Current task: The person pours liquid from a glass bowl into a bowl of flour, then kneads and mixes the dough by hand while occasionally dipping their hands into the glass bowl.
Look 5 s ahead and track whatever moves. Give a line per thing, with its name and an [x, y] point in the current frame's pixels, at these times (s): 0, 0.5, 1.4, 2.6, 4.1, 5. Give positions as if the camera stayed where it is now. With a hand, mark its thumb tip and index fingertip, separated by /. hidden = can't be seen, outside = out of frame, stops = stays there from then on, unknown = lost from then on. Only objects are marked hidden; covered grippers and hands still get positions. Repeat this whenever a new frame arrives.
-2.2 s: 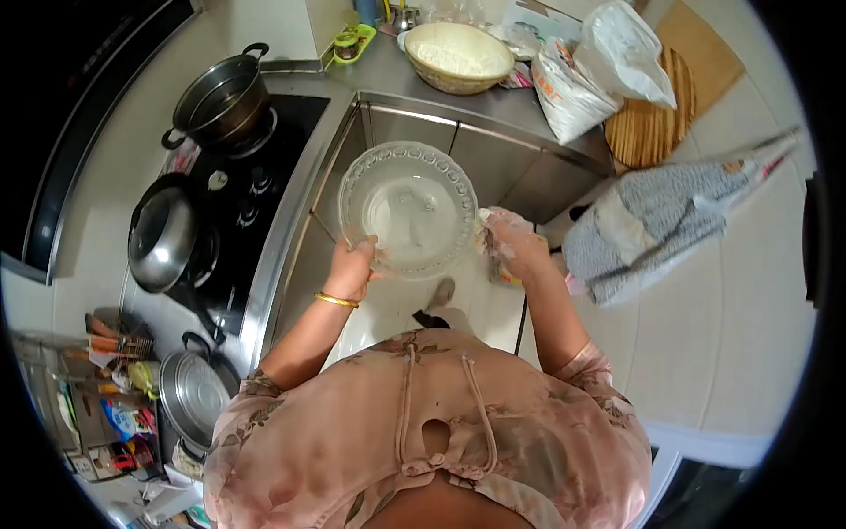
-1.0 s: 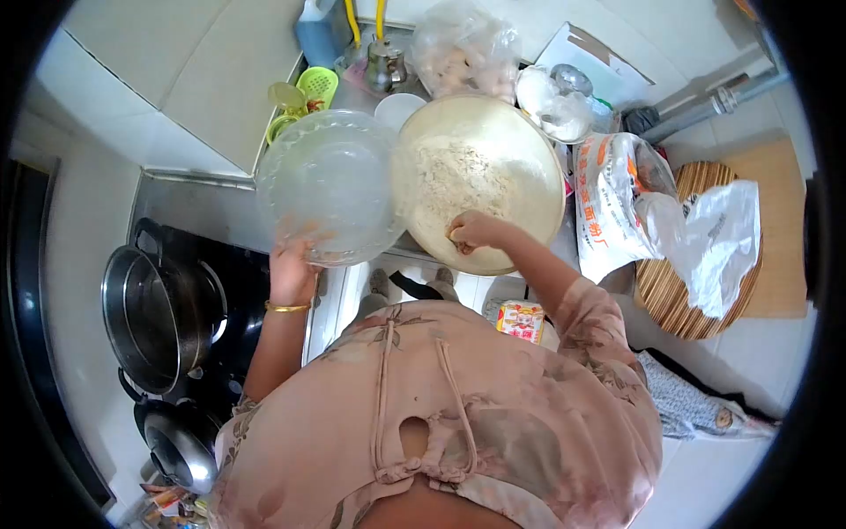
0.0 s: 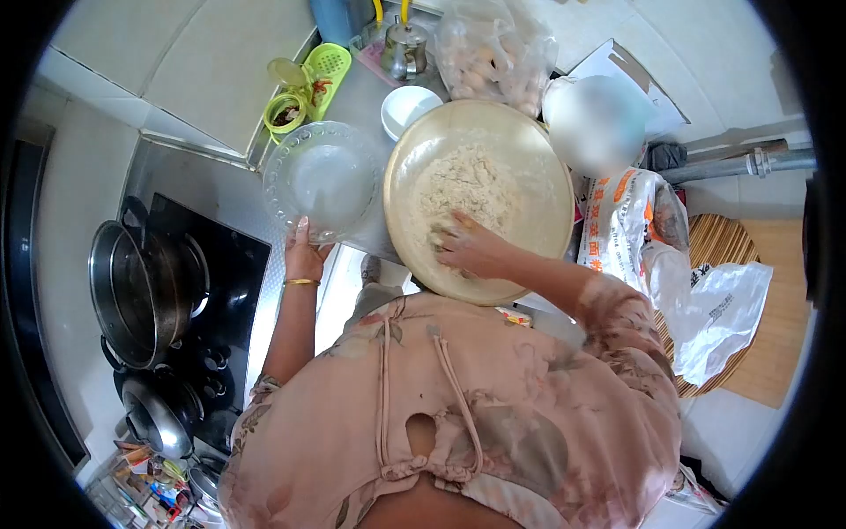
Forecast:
crumbly flour dough: [468, 196] [461, 194] [485, 192] [478, 195] [467, 211] [471, 204]
left hand: [307, 222]/[303, 214] [316, 189]/[307, 181] [442, 199]/[445, 173] [433, 207]/[439, 182] [430, 202]/[433, 182] [425, 168]/[431, 185]
right hand: [462, 267]/[450, 257] [474, 212]/[480, 184] [444, 219]/[441, 202] [505, 185]/[506, 174] [465, 184]/[467, 159] [474, 239]/[490, 214]

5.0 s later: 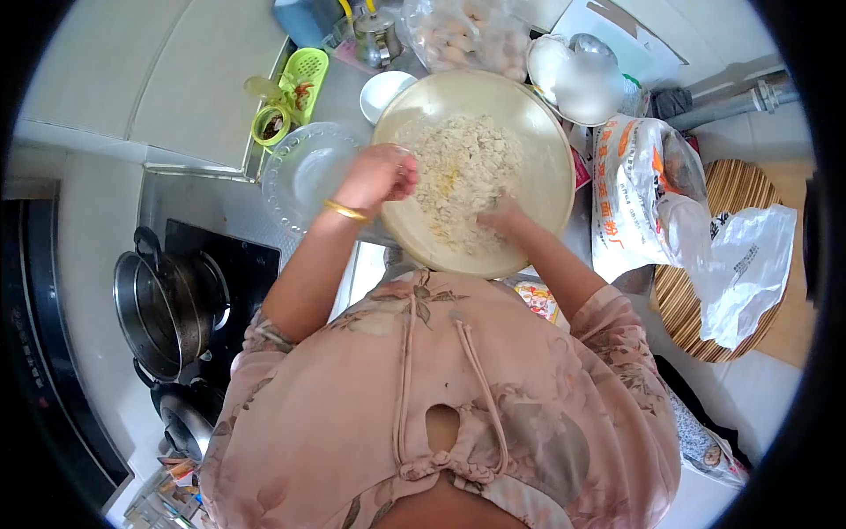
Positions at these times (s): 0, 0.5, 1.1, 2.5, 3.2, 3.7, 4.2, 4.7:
crumbly flour dough: [460, 179] [463, 172] [466, 172] [460, 165] [443, 184] [444, 184] [456, 188] [451, 174]
left hand: [400, 150]/[411, 166] [424, 181]/[421, 162] [416, 177]/[409, 156] [420, 180]/[413, 160] [305, 166]/[302, 167] [347, 165]/[351, 175] [414, 151]/[410, 142] [428, 173]/[421, 159]
right hand: [475, 214]/[490, 187] [449, 183]/[444, 156] [459, 248]/[443, 221] [497, 163]/[498, 146] [460, 233]/[453, 195] [461, 232]/[459, 193] [478, 217]/[473, 188] [424, 201]/[417, 174]

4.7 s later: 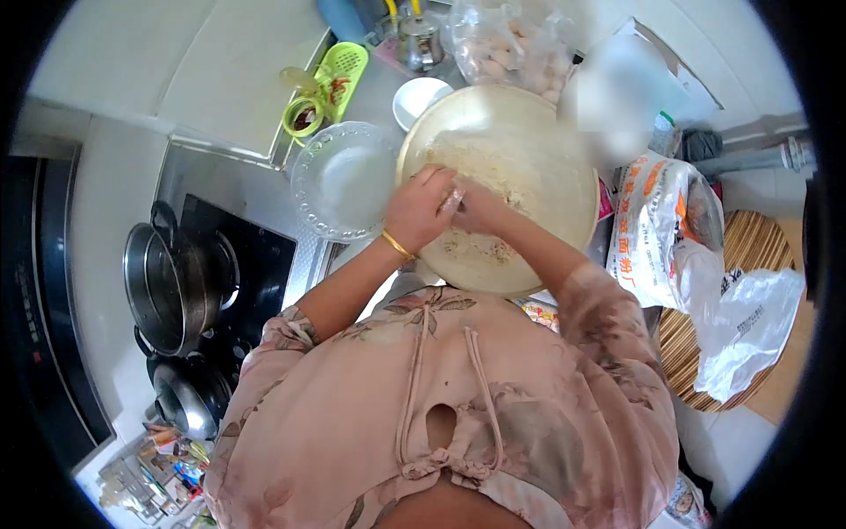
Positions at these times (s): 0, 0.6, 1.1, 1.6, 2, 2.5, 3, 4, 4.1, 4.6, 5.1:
crumbly flour dough: [478, 192] [473, 197] [467, 207] [481, 218] [480, 216] [486, 213] [481, 216] [487, 189] [487, 187] [470, 187] [471, 184]
left hand: [457, 191]/[452, 175] [319, 152]/[337, 156] [367, 157]/[374, 170] [492, 156]/[484, 158] [453, 184]/[453, 165] [446, 181]/[440, 155] [445, 176]/[440, 156] [438, 176]/[435, 156] [441, 176]/[439, 159] [372, 170]/[369, 164] [384, 161]/[382, 175]
right hand: [448, 215]/[444, 187] [471, 240]/[472, 207] [470, 242]/[472, 212] [475, 207]/[477, 186] [425, 189]/[424, 172] [536, 187]/[541, 180] [469, 203]/[480, 194] [485, 261]/[503, 216] [457, 237]/[482, 210] [466, 171]/[471, 146] [467, 173]/[468, 151]

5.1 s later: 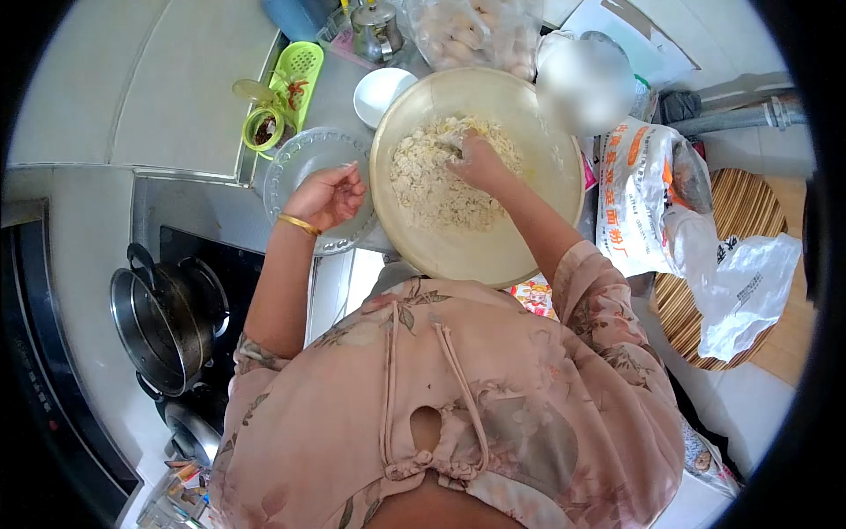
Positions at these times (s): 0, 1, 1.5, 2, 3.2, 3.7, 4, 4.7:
large cream mixing bowl: [477, 177] [475, 174] [475, 174] [476, 171] [477, 167] [479, 168] [484, 166] [479, 160]
crumbly flour dough: [448, 175] [473, 168] [475, 168] [473, 179] [477, 162] [471, 176] [468, 163] [468, 155]
left hand: [354, 167]/[354, 182] [422, 180]/[416, 160] [422, 178]/[415, 159] [424, 175]/[415, 157] [417, 173]/[411, 156] [419, 167]/[410, 151] [425, 162]/[413, 147] [347, 91]/[347, 86]
right hand: [443, 165]/[441, 141] [429, 185]/[427, 171] [444, 238]/[440, 214] [483, 150]/[496, 136] [409, 207]/[402, 196] [485, 180]/[506, 161] [446, 213]/[449, 187] [461, 221]/[480, 184]

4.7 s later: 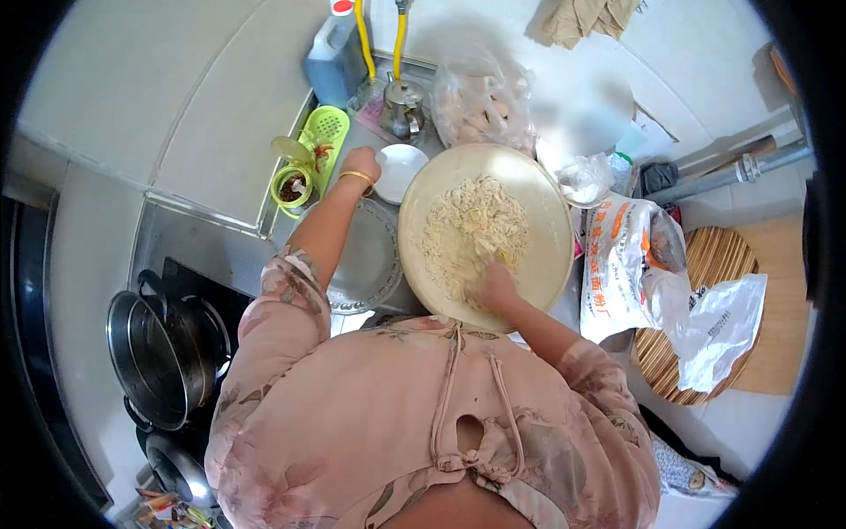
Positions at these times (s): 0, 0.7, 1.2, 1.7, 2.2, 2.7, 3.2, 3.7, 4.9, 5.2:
clear glass bowl: [361, 255] [361, 255] [361, 255] [361, 255] [345, 254] [346, 250] [314, 271] [364, 229] [315, 219] [308, 261]
small white bowl: [399, 173] [369, 165] stops
crumbly flour dough: [475, 231] [470, 229] [469, 234] [479, 232] [475, 232] [469, 233] [489, 225] [490, 238] [479, 243] [484, 240]
left hand: [372, 163]/[371, 157] [336, 241]/[334, 233] [375, 250]/[380, 261] [460, 214]/[462, 215] [320, 259]/[314, 249] [324, 284]/[330, 276] [304, 325]/[294, 307] [339, 289]/[317, 263] [307, 283]/[300, 264] [305, 313]/[298, 300]
right hand: [466, 289]/[483, 257] [450, 291]/[463, 271] [478, 264]/[481, 246] [479, 263]/[480, 251] [473, 261]/[481, 240] [476, 258]/[483, 241] [449, 259]/[452, 237] [466, 241]/[457, 230] [463, 259]/[465, 238] [440, 263]/[437, 256]

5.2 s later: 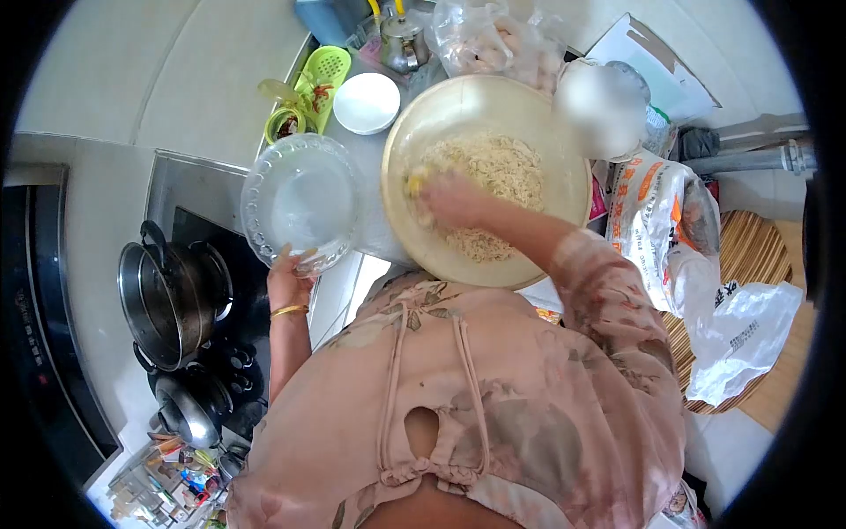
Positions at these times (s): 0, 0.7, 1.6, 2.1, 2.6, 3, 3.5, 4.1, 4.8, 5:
clear glass bowl: [303, 202] [330, 188] stops
crumbly flour dough: [486, 185] [472, 180] [469, 173] [486, 181] [482, 182] [479, 185] [464, 185] [465, 186] [466, 192] [472, 202]
left hand: [292, 256]/[290, 242] [322, 232]/[319, 225] [389, 153]/[384, 132] [390, 152]/[386, 131] [390, 154]/[387, 132] [389, 153]/[387, 132] [388, 152]/[388, 130] [392, 148]/[392, 127] stops
right hand: [434, 207]/[433, 200] [447, 217]/[454, 195] [434, 206]/[432, 197] [455, 248]/[471, 215] [563, 197]/[562, 191] [532, 215]/[531, 204] [447, 212]/[461, 196] [450, 198]/[447, 183] [457, 232]/[464, 217] [489, 239]/[479, 230]

